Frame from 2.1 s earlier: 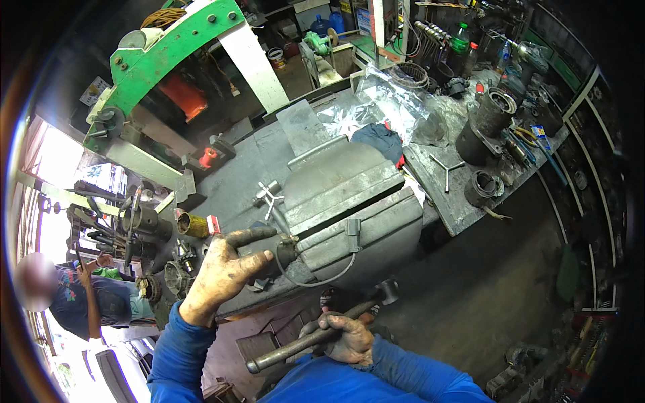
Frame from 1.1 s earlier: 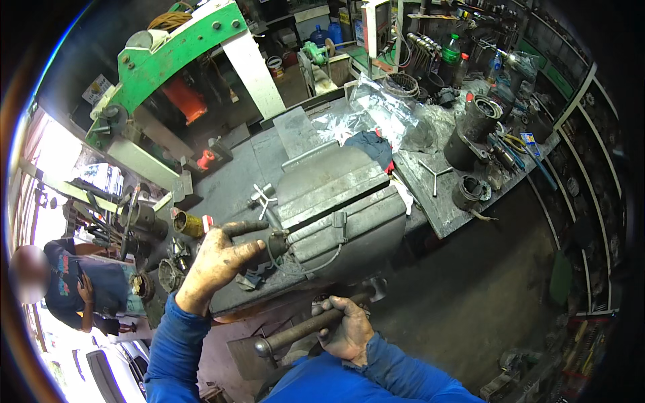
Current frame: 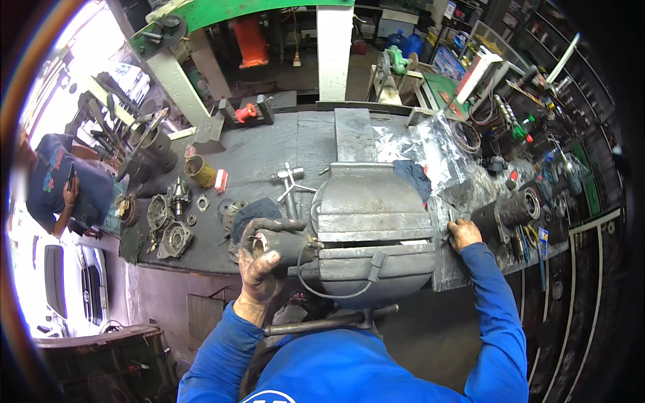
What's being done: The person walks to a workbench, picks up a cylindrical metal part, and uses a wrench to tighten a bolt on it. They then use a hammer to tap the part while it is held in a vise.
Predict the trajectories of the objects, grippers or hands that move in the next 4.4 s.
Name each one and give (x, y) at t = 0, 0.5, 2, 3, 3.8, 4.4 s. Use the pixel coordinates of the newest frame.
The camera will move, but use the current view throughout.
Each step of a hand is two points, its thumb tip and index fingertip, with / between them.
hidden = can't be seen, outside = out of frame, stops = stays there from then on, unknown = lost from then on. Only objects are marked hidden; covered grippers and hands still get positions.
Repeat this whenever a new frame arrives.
Y-shaped socket wrench: (448, 236) (360, 234) (337, 234) (455, 220) (361, 239) (343, 252)
left hand: (276, 258)/(277, 224) (287, 257)/(286, 226) (286, 245)/(290, 225) (260, 241)/(265, 211) (296, 262)/(276, 221) (301, 262)/(282, 223)
right hand: (453, 233)/(452, 226) (383, 218)/(391, 209) (355, 222)/(375, 219) (450, 224)/(448, 222) (357, 229)/(354, 222) (381, 240)/(354, 235)

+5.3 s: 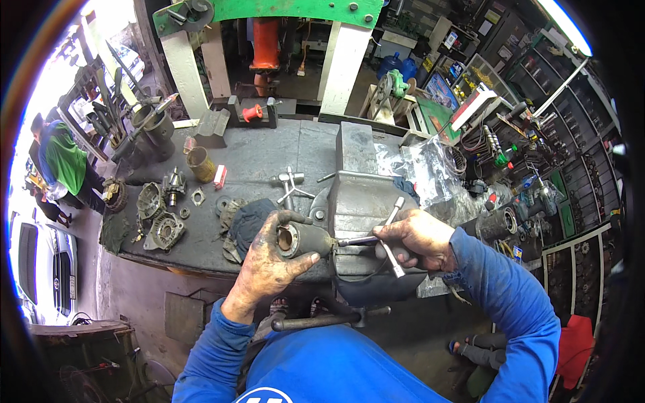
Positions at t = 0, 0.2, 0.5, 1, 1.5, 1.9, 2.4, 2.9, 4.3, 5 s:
right hand: (375, 229)/(374, 242) (377, 234)/(373, 248) (376, 237)/(367, 227) (367, 242)/(368, 224) (386, 260)/(385, 236) (391, 243)/(380, 225) (386, 232)/(380, 224) (381, 248)/(373, 239) (391, 241)/(378, 229) (389, 234)/(384, 213)

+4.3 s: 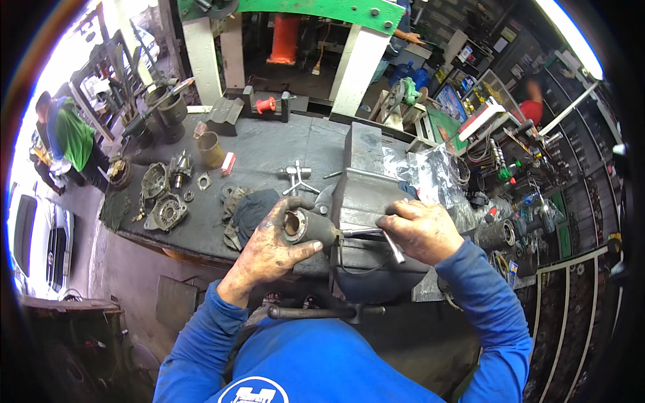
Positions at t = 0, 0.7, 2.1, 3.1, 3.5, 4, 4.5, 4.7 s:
cylindrical metal solenoid: (309, 228) (309, 228) (307, 228) (307, 228) (321, 233) (318, 233) hidden hidden
left hand: (320, 247)/(308, 205) (316, 250)/(307, 205) (313, 249)/(303, 204) (313, 244)/(297, 200) (327, 256)/(340, 222) (309, 253)/(334, 219) (315, 246)/(328, 230) (332, 241)/(329, 233)
right hand: (393, 238)/(381, 225) (392, 231)/(389, 210) (384, 249)/(371, 202) (395, 231)/(390, 219) (392, 233)/(389, 224) (393, 229)/(381, 215) (380, 232)/(393, 237) (401, 234)/(386, 227)

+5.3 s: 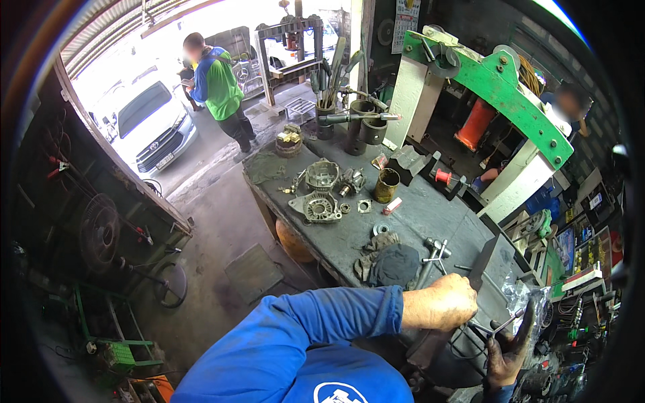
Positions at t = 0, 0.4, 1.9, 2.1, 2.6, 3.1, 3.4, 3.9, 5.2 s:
Y-shaped socket wrench: (492, 331) (495, 327) (487, 326) (484, 328) (486, 334) (487, 334) (487, 335) (492, 326) (485, 366)
left hand: (451, 319)/(453, 310) (450, 323)/(453, 312) (460, 325)/(469, 315) (460, 324)/(467, 315) (460, 326)/(464, 318) (465, 325)/(466, 318) (461, 325)/(466, 320) (461, 325)/(466, 318) (456, 320)/(460, 314)
right hand: (494, 338)/(532, 307) (495, 336)/(513, 308) (493, 337)/(502, 323) (509, 327)/(501, 346) (476, 355)/(481, 339) (482, 355)/(486, 345) (501, 344)/(495, 335) (486, 353)/(485, 340) (487, 369)/(485, 367)

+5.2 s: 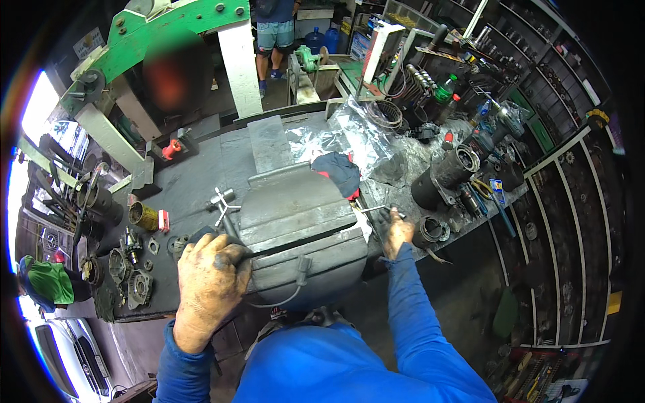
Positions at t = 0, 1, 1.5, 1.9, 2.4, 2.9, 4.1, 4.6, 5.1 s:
cylindrical metal solenoid: hidden hidden (224, 267) (224, 268) (221, 264) (221, 263) (169, 270) (196, 264) (213, 254)
steel vise handle bar: hidden hidden hidden hidden hidden hidden hidden (316, 299) (363, 292)
black cable with plug connector: (280, 303) (270, 302) (261, 299) (263, 298) (254, 302) (468, 264) (477, 196) hidden hidden
left hand: (249, 263)/(245, 256) (247, 270)/(247, 243) (240, 283)/(214, 249) (244, 275)/(215, 247) (238, 265)/(216, 248) (210, 255)/(204, 246) (160, 255)/(149, 253) (187, 244)/(171, 246) (221, 251)/(185, 237)
right hand: (393, 207)/(390, 208) (267, 267)/(265, 250) (259, 259)/(258, 244) (265, 256)/(261, 244) (265, 254)/(267, 240) (513, 262)/(512, 262) (470, 196)/(470, 191) (343, 308)/(331, 285) (405, 289)/(406, 272)

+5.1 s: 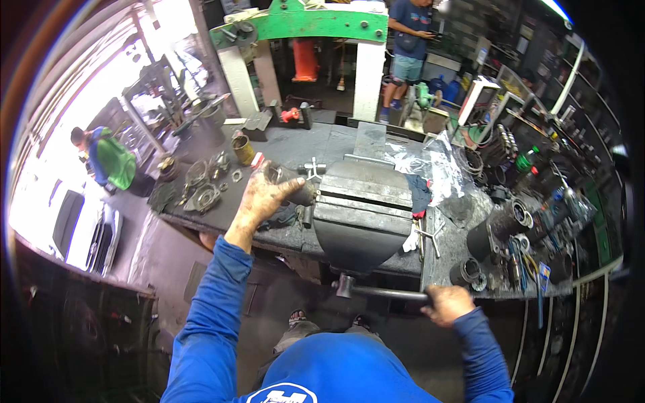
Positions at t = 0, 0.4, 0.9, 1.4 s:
cylindrical metal solenoid: (292, 187) (302, 190) (271, 183) (160, 293)
steel vise handle bar: (388, 293) (369, 273) (336, 289) (336, 289)
left hand: (301, 184)/(277, 167) (307, 186)/(295, 168) (283, 187)/(268, 168) (172, 296)/(146, 276)
right hand: (424, 311)/(432, 296) (427, 280)/(445, 231) (371, 334)/(381, 326) (293, 327)/(296, 316)

